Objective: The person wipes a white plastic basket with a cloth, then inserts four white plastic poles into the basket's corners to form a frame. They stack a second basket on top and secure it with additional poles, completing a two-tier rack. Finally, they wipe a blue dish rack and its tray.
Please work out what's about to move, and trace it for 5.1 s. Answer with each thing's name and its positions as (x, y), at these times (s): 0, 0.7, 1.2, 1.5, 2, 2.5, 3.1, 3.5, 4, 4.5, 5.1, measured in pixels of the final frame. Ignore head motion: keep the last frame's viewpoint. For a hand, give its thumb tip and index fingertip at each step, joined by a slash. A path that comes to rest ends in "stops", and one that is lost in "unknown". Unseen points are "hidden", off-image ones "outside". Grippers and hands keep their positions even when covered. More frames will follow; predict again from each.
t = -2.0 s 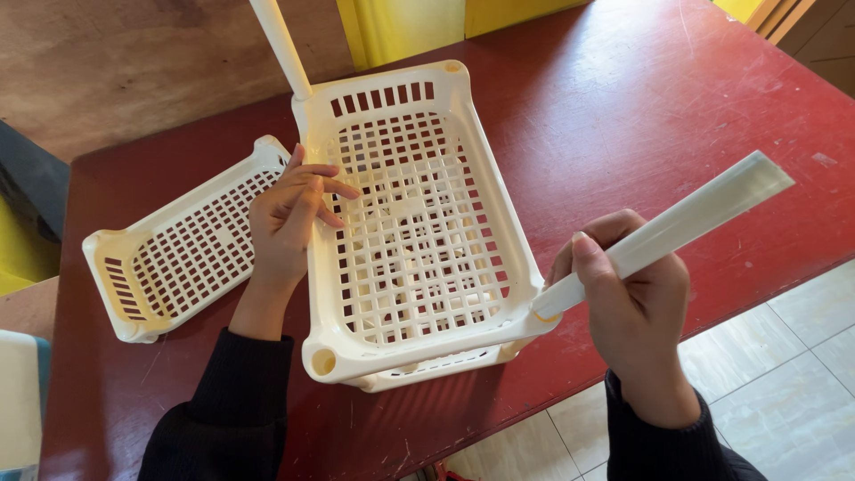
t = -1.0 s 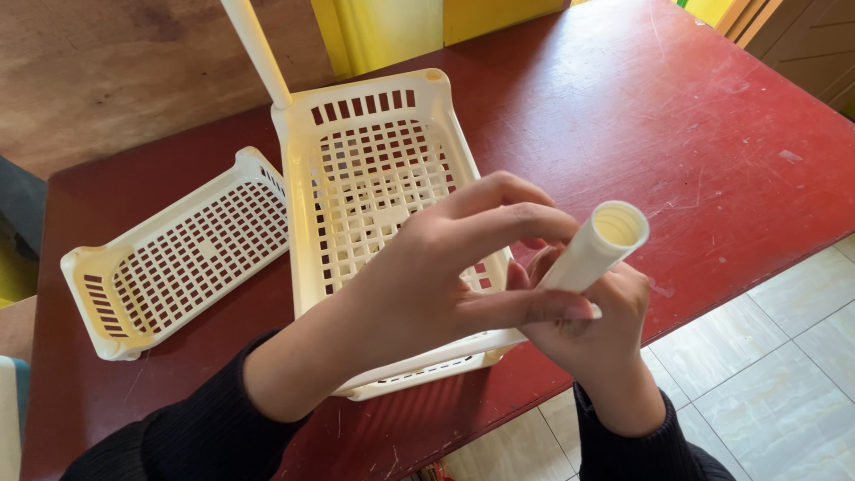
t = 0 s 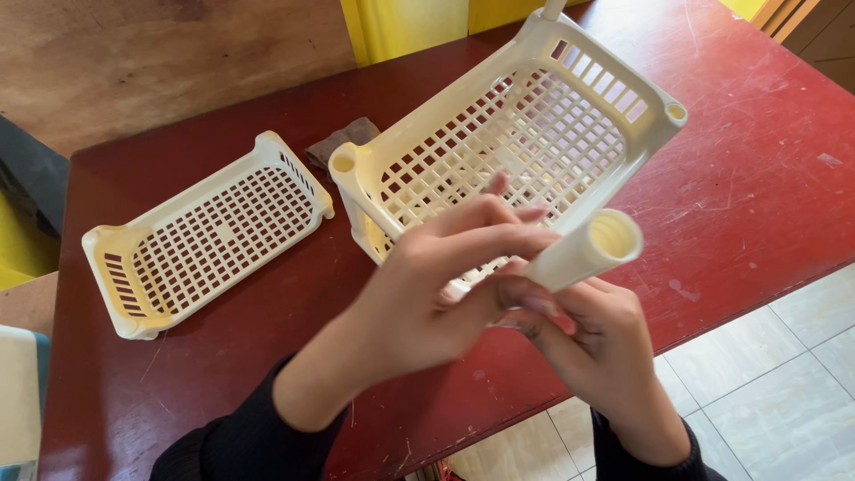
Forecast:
white plastic tiered rack: (494, 160) (451, 176) (450, 170) (449, 171) (460, 174) (455, 172) (456, 170) (468, 175) (449, 179) (452, 178) (457, 180)
white plastic pole: (561, 263) (470, 239) (469, 248) (470, 249) (451, 256) (448, 256) (449, 249) (461, 255) stops
white plastic pole: hidden hidden hidden hidden hidden hidden hidden hidden hidden (354, 276) (144, 152)
left hand: (518, 290)/(550, 252) (393, 222)/(385, 259) (393, 228)/(388, 257) (396, 224)/(387, 257) (392, 223)/(381, 257) (389, 221)/(381, 254) (387, 218)/(377, 254) (388, 280)/(362, 273) (440, 280)/(432, 254) (359, 278)/(363, 272) (191, 212)/(194, 172)
right hand: (510, 312)/(512, 280) (445, 291)/(471, 247) (438, 290)/(455, 262) (464, 298)/(457, 228) (433, 299)/(451, 253) (432, 301)/(445, 253) (429, 292)/(444, 235) (567, 243)/(565, 229) (461, 251)/(456, 228) (466, 252)/(465, 226) (464, 255)/(465, 230)

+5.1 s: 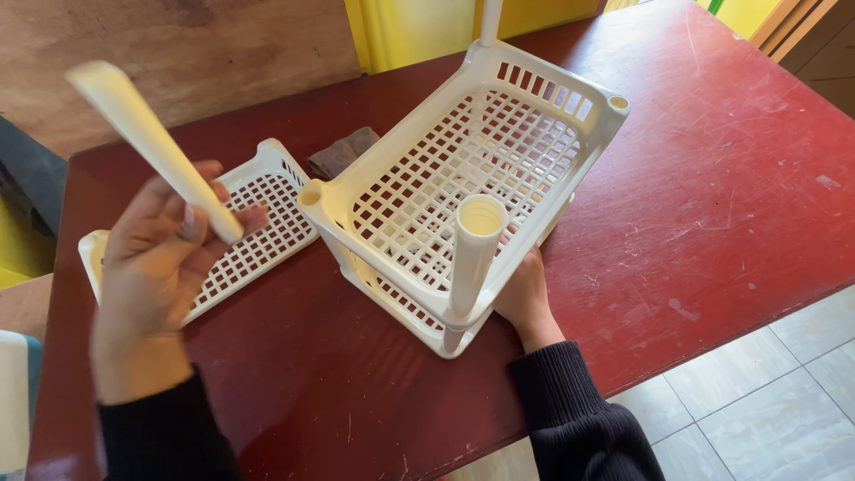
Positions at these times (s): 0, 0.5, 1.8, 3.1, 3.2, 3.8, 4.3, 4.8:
white plastic tiered rack: (465, 187) (473, 185) (470, 184) (465, 188) (471, 188) (451, 193) (448, 195) (453, 187)
white plastic pole: (160, 152) (250, 135) (258, 116) (274, 115) (284, 116) (255, 129) (244, 137) (266, 128)
left hand: (204, 212)/(207, 172) (294, 182)/(284, 157) (299, 167)/(309, 152) (296, 116)/(306, 133) (307, 122)/(308, 126) (279, 135)/(257, 177) (264, 141)/(248, 182) (370, 251)/(275, 205)

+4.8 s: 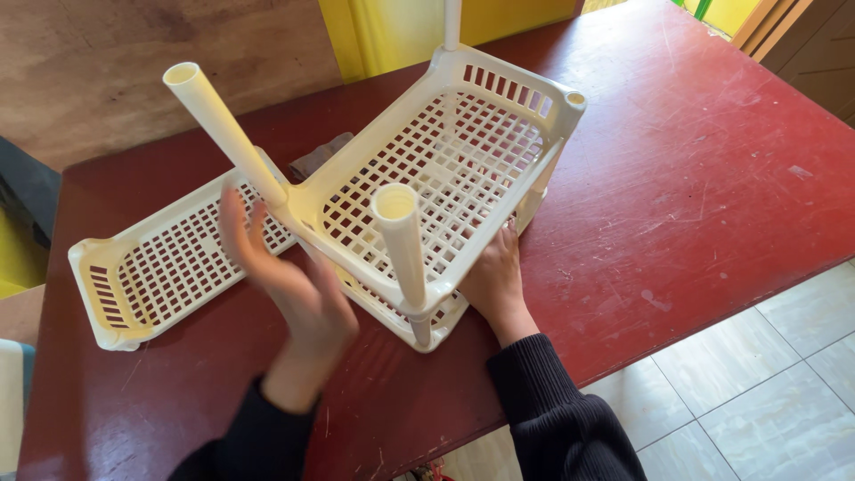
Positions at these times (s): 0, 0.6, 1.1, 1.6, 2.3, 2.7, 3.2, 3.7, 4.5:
white plastic tiered rack: (430, 187) (417, 166) (388, 182) (387, 181) (387, 186) (385, 186) (386, 187) (384, 187) (379, 190)
white plastic pole: (405, 249) (249, 163) (168, 148) (168, 147) (164, 147) (154, 152) (152, 161) stops
white plastic pole: (227, 134) (235, 43) (235, 35) (232, 33) (236, 41) (231, 39) (229, 44) (225, 40) (219, 32)
white plastic pole: hidden (462, 254) (609, 209) (586, 150) (531, 129) (567, 118) (571, 135) (569, 135) (557, 150)
left hand: (334, 248)/(241, 207) (334, 239)/(274, 180) (270, 217)/(232, 168) (268, 217)/(230, 166) (267, 218)/(230, 169) (263, 219)/(226, 175) (261, 219)/(223, 179) stops
right hand: (444, 253)/(450, 224) (459, 265)/(481, 252) (650, 189)/(667, 181) (590, 107)/(612, 103) (496, 96)/(536, 110) (540, 76)/(548, 111) (544, 93)/(546, 132) (541, 107)/(539, 146) (516, 155)/(525, 160)

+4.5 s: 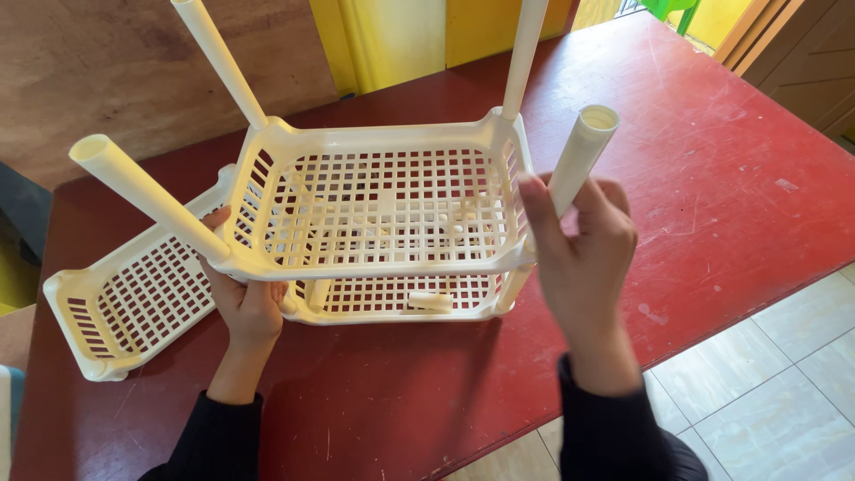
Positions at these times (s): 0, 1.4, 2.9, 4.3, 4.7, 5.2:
white plastic pole: (156, 202) (152, 207) (139, 219) (180, 217) (165, 242) (176, 239)
white plastic pole: (222, 61) (217, 63) (202, 68) (220, 84) (196, 101) (202, 104)
white plastic pole: (569, 176) (569, 177) (571, 172) (586, 159) (588, 156) (578, 158)
left hand: (264, 251)/(226, 212) (264, 255)/(224, 215) (263, 264)/(219, 225) (267, 309)/(235, 248) (202, 337)/(201, 306) (199, 329)/(192, 316)
right hand: (528, 182)/(536, 186) (541, 225)/(558, 163) (538, 208)/(556, 164) (380, 280)/(409, 218) (360, 289)/(375, 273) (386, 264)/(373, 265)

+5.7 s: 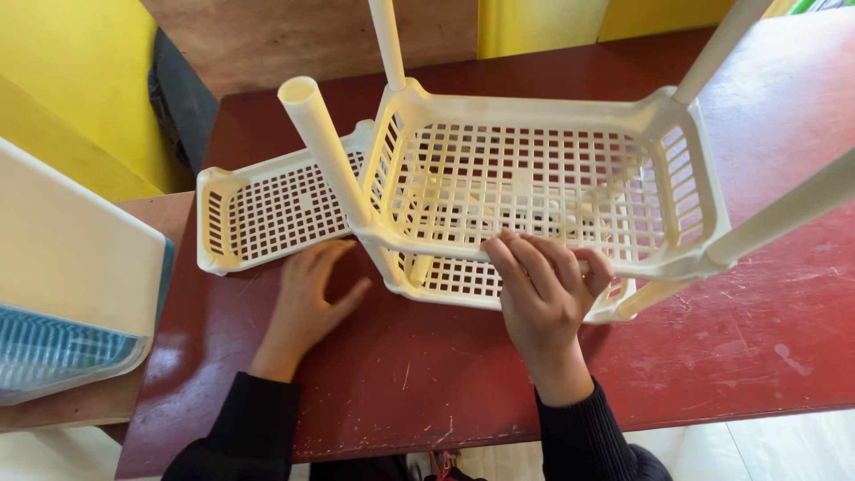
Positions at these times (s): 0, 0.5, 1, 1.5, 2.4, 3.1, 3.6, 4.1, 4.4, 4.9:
white plastic tiered rack: (524, 194) (481, 239) (366, 330) (234, 399) (270, 338) (237, 310) (231, 308) (217, 310) (217, 300) (193, 344)
white plastic basket tray: (283, 207) (283, 207) (283, 207) (283, 207) (283, 207) (283, 207) (283, 207) (362, 199) (387, 190) (434, 179)
white plastic pole: (329, 155) (218, 269) outside outside outside outside outside outside outside outside
white plastic pole: (387, 40) (242, 108) outside outside outside outside outside outside outside outside
white plastic pole: (795, 211) (771, 302) (626, 357) (405, 264) (462, 240) (398, 257) (395, 258) (349, 254) (327, 243) (295, 296)
left hand: (365, 287)/(346, 244) (373, 355)/(371, 315) (266, 470)/(279, 441) outside (198, 470)/(167, 438) (156, 433)/(120, 421) (138, 429)/(125, 416) (141, 423)/(123, 398) (153, 410)/(123, 394) (116, 453)/outside
right hand: (498, 243)/(490, 241) (427, 351)/(413, 356) outside outside (400, 409)/(414, 388) (368, 272)/(364, 262) (365, 226)/(351, 223) (433, 245)/(417, 239) (486, 253)/(470, 242) (516, 258)/(510, 248)

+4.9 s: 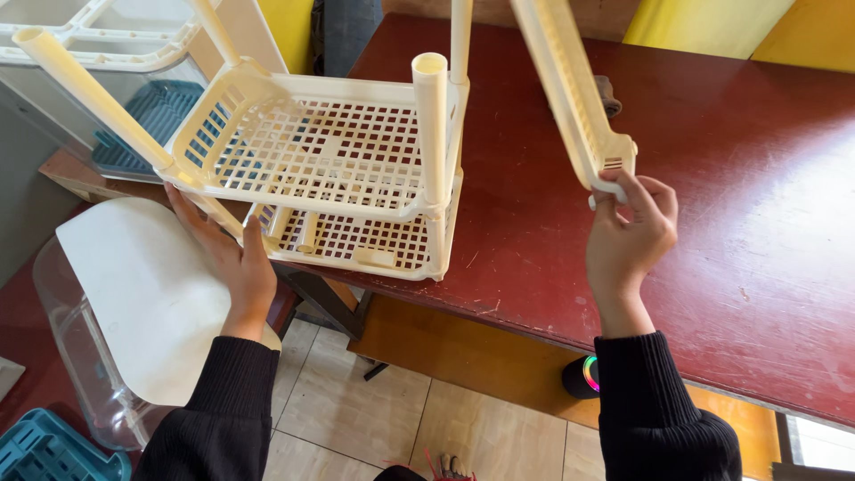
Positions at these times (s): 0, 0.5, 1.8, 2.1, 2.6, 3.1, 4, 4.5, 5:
white plastic tiered rack: (331, 163) (332, 160) (325, 143) (325, 143) (325, 143) (325, 143) (332, 139) (344, 141) (347, 143)
white plastic basket tray: (568, 80) (564, 29) (309, 44) (322, 27) outside outside outside outside outside
white plastic pole: (96, 102) (95, 95) (55, 58) (86, 32) (140, 67) (140, 67) (142, 78) (153, 84) (156, 82)
white plastic pole: (214, 29) (217, 26) outside outside hidden hidden hidden hidden hidden
white plastic pole: (432, 131) (423, 124) (413, 121) (413, 121) (413, 121) (413, 121) (425, 123) (447, 116) (448, 110)
left hand: (251, 221)/(173, 192) (231, 206)/(169, 176) (111, 102)/outside (130, 101)/outside (102, 16)/outside outside (72, 2)/outside (81, 15)/outside (83, 10)/outside
right hand: (604, 184)/(604, 170) (586, 102)/(585, 88) (368, 16)/outside outside outside (443, 5)/(476, 3) (418, 114)/outside (450, 80)/outside (423, 75)/(505, 15)

